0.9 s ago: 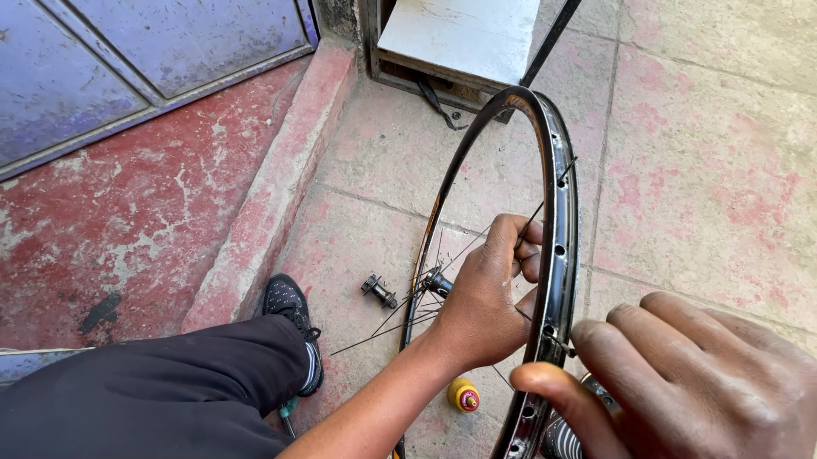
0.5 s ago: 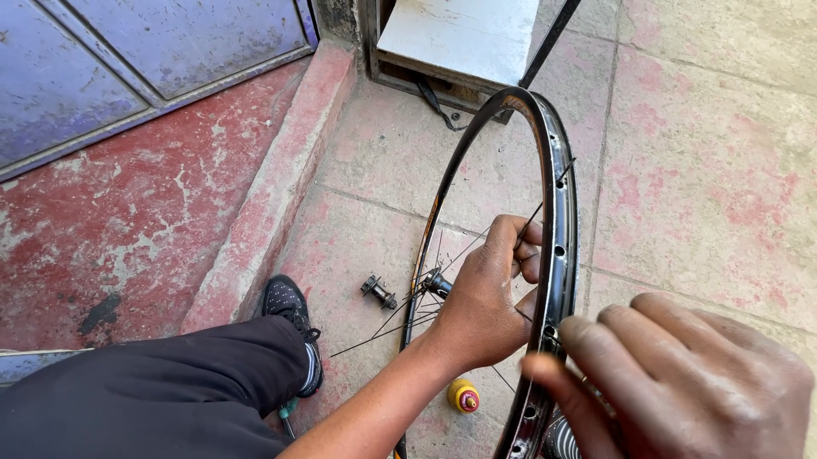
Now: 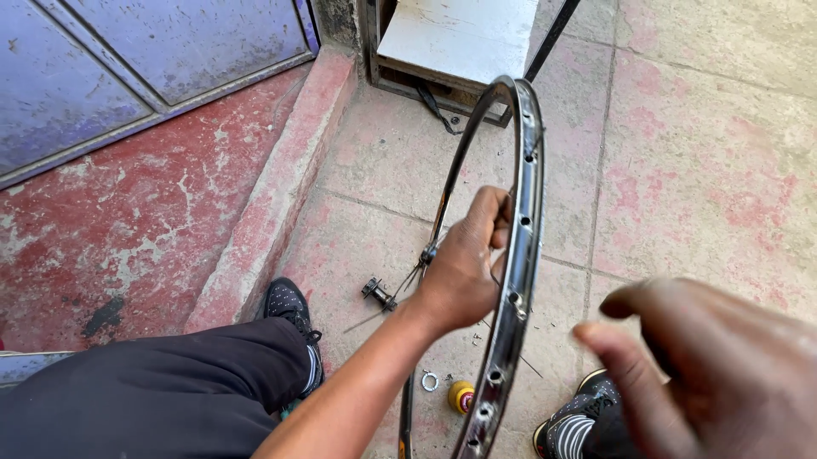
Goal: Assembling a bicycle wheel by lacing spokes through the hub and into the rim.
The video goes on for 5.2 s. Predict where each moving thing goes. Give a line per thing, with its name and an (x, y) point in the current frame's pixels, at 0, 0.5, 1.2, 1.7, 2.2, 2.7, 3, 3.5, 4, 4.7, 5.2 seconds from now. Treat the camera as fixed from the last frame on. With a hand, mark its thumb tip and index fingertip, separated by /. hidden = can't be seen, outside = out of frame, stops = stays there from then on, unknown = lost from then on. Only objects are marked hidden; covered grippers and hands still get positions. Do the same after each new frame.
black bicycle rim: (525, 236) (533, 229) (540, 261) (553, 276) (566, 287) (572, 292) (573, 291) (575, 292) (578, 294) (583, 295) (595, 309)
black hub with spokes: (430, 256) (435, 248) (439, 265) (444, 262) (456, 268) (456, 268) (458, 269) (454, 267) (456, 269) (459, 270) (465, 274)
silver spoke nipple: (521, 312) (504, 353) (513, 398) (510, 419) (520, 431) (524, 434) (523, 435) (525, 434) (529, 436) (533, 441) hidden
silver spoke nipple: hidden hidden hidden hidden (637, 248) (636, 253) (635, 253) (638, 255) (638, 256) (619, 268) (625, 282)
left hand: (508, 253)/(516, 229) (499, 272)/(516, 249) (525, 290)/(526, 277) (516, 298)/(526, 293) (520, 310)/(535, 303) (521, 314)/(538, 305) (527, 314)/(537, 307) (522, 315)/(545, 300) (522, 316)/(547, 301) (526, 317)/(550, 304) (530, 321)/(558, 311)
right hand: (576, 325)/(607, 326) (613, 299)/(598, 266) (610, 253)/(595, 254) (677, 244)/(648, 221) (650, 249)/(644, 243) (648, 258)/(638, 253) (648, 258)/(638, 250) (655, 258)/(644, 251) (650, 260)/(641, 254) (637, 261)/(653, 276) (639, 274)/(667, 285)

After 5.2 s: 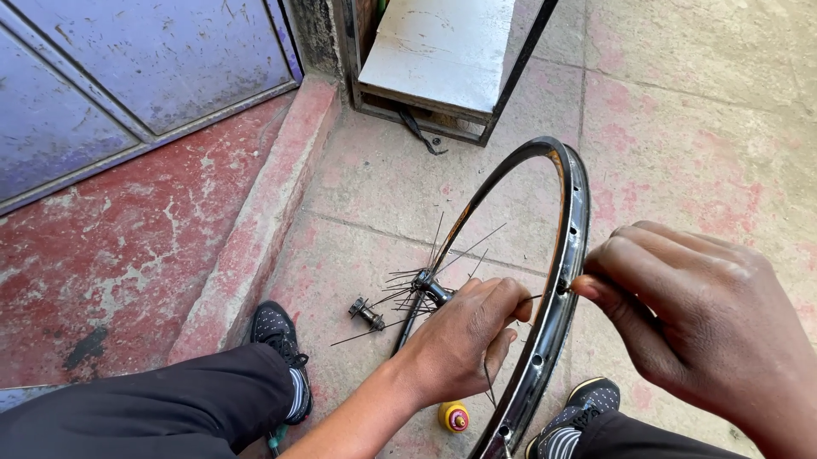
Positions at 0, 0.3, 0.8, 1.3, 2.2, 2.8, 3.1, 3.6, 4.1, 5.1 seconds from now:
black bicycle rim: (554, 316) (554, 320) (557, 320) (559, 319) (558, 312) (547, 315) (543, 311) (531, 320) (548, 367) (600, 393)
black hub with spokes: (433, 288) (434, 289) (433, 288) (433, 289) (430, 289) (423, 292) (414, 298) (410, 294) (424, 312) (442, 323)
silver spoke nipple: hidden hidden hidden hidden (507, 455) outside outside outside hidden hidden
silver spoke nipple: (569, 288) (578, 289) (593, 291) (599, 288) (589, 283) (590, 276) (579, 266) (571, 279) (592, 335) (624, 374)
left hand: (496, 331)/(520, 320) (497, 331)/(522, 324) (496, 333)/(521, 325) (497, 329)/(522, 324) (494, 329)/(519, 320) (482, 331)/(507, 319) (471, 330)/(499, 316) (465, 336)/(491, 323) (480, 358)/(508, 357) (491, 390)/(535, 381)
right hand: (580, 281)/(606, 289) (577, 283)/(649, 311) (604, 295)/(586, 293) (606, 283)/(614, 293) (598, 274)/(593, 282) (569, 370)/(578, 355) outside outside/(439, 449) (605, 327)/(597, 336) (636, 375)/(672, 412)

